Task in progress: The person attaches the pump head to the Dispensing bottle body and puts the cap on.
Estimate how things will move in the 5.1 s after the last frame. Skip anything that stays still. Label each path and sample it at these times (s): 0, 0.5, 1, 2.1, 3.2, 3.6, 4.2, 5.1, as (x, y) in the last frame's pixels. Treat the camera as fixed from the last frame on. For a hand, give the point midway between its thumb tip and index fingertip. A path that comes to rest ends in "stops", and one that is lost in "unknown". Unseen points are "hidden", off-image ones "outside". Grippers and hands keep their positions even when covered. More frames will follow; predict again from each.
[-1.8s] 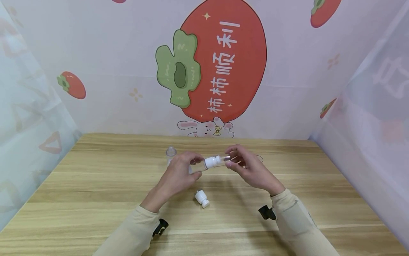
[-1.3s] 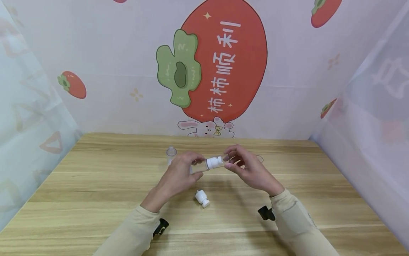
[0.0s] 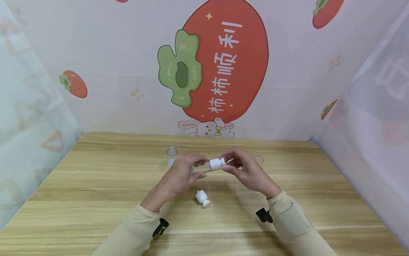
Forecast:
clear plastic cap: (226, 161) (224, 163) (220, 164) (217, 164) (217, 164) (217, 163) (217, 163) (213, 164)

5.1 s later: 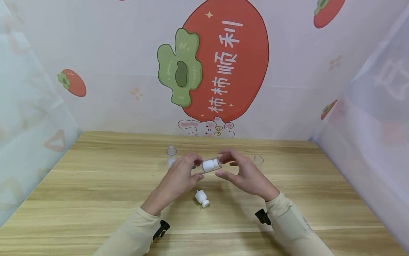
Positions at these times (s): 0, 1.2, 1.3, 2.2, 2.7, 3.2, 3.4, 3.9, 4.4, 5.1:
clear bottle with white pump: (201, 168) (195, 160) (196, 160) (200, 157) (201, 155) stops
clear plastic cap: (213, 164) (198, 151) (198, 151) (202, 146) (202, 144) stops
left hand: (200, 172) (194, 162) (195, 161) (199, 156) (199, 154) (199, 152) (199, 151) (199, 150) (189, 138) (171, 142)
right hand: (214, 165) (212, 181) (211, 181) (212, 177) (209, 179) (209, 181) (208, 181) (209, 181) (209, 184) (207, 186)

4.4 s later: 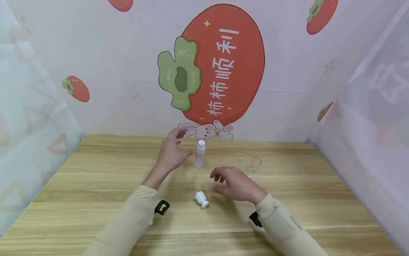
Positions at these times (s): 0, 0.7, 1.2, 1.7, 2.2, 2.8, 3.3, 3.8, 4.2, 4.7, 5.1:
clear bottle body: (172, 158) (172, 158) (172, 158) (172, 159) (171, 156) (175, 150) (176, 150) (179, 155) (185, 159) (191, 166) (191, 167)
white pump head: (202, 200) (202, 200) (202, 200) (202, 200) (202, 200) (201, 197) (205, 186) (218, 172) (224, 168) (224, 166) (221, 166)
left hand: (188, 140) (171, 145) (169, 153) (171, 157) (170, 153) (175, 150) (178, 151) (179, 157) (186, 162) (192, 169) (193, 170)
right hand: (208, 185) (206, 187) (204, 188) (203, 189) (200, 192) (197, 202) (201, 191) (213, 177) (218, 172) (218, 169) (215, 169)

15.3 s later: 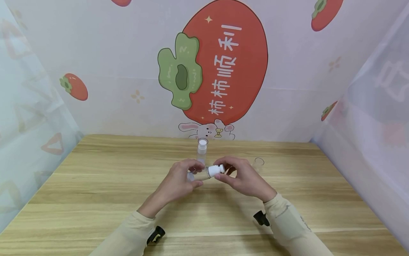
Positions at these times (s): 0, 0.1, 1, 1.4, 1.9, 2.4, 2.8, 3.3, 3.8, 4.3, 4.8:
clear plastic cap: (258, 165) (258, 165) (258, 165) (258, 165) (258, 165) (258, 165) (258, 165) (258, 165) (257, 165) (255, 163) (250, 159)
right hand: (211, 174) (211, 174) (209, 174) (210, 175) (210, 174) (230, 162) (243, 159) (250, 161) (252, 163) (251, 159) (248, 156)

